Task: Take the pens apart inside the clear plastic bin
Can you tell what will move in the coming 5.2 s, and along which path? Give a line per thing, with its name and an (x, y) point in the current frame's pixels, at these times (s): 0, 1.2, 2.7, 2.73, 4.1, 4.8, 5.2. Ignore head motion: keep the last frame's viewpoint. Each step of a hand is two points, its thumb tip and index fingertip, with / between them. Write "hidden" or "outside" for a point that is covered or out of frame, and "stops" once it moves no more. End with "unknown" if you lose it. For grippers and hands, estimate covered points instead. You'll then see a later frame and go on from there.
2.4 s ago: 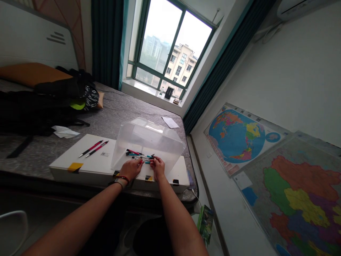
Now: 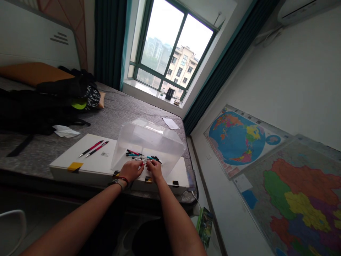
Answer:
red pen with black grip: (145, 162) (146, 163) (149, 159) (150, 157) (147, 161) (147, 161) (148, 153)
left hand: (144, 165)/(141, 166) (144, 165)/(142, 165) (142, 164)/(141, 154) (141, 163)/(141, 153) (142, 162)/(143, 158) (142, 163)/(143, 158) (144, 163)/(140, 165)
right hand: (148, 160)/(148, 165) (147, 161)/(147, 164) (153, 159)/(153, 159) (154, 159)/(154, 159) (153, 161)/(153, 159) (146, 161)/(146, 162) (149, 153)/(150, 153)

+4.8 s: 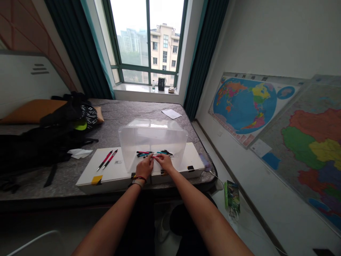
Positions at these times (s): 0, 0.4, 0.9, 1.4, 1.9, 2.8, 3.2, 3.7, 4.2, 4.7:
red pen with black grip: (110, 159) (110, 159) (110, 159) (110, 159) (110, 159) (110, 159) (112, 155) (116, 157) (100, 157) (151, 159)
red pen with black grip: (156, 156) (155, 149) (156, 151) (153, 151) (153, 151) hidden hidden hidden hidden hidden
left hand: (153, 160)/(152, 155) (154, 159)/(152, 162) (154, 159)/(152, 162) (154, 159)/(152, 163) (153, 159)/(152, 163) (132, 161)/(133, 165) (115, 157)/(115, 153) (115, 159)/(114, 154) (107, 159)/(106, 155) (153, 161)/(155, 159)
right hand: (155, 157)/(156, 158) (156, 149)/(157, 149) (160, 145)/(158, 144) (155, 145)/(153, 144) (158, 146)/(155, 146) (160, 161)/(161, 162) (160, 160)/(160, 161) (160, 159)/(161, 161) (160, 159)/(161, 160) (164, 152)/(162, 161)

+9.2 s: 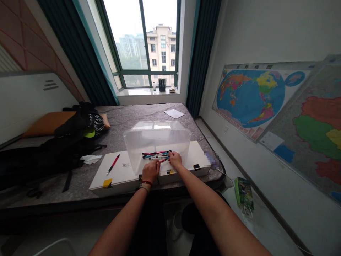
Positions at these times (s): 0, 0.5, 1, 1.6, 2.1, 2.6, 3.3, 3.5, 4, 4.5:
red pen with black grip: (163, 161) (157, 156) (155, 159) (161, 160) stops
left hand: (160, 163)/(159, 163) (156, 164)/(157, 159) (156, 165)/(157, 154) (159, 163)/(160, 159) stops
right hand: (170, 152)/(168, 157) (169, 154)/(168, 159) (168, 155)/(167, 160) (164, 159)/(164, 164) (165, 157)/(165, 162) (165, 158)/(166, 162) (166, 156)/(167, 163) (166, 157)/(167, 162) (169, 155)/(169, 155) (169, 153)/(168, 154)

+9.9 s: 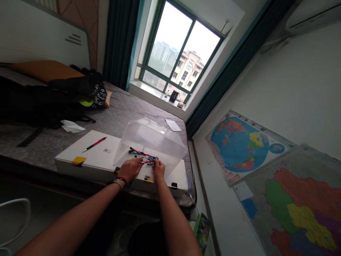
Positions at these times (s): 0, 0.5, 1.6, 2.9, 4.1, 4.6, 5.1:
right hand: (157, 158)/(154, 164) (157, 158)/(155, 164) (157, 158)/(154, 164) (157, 158)/(154, 164) (157, 158)/(155, 163) (161, 159)/(158, 161) (164, 158)/(161, 160)

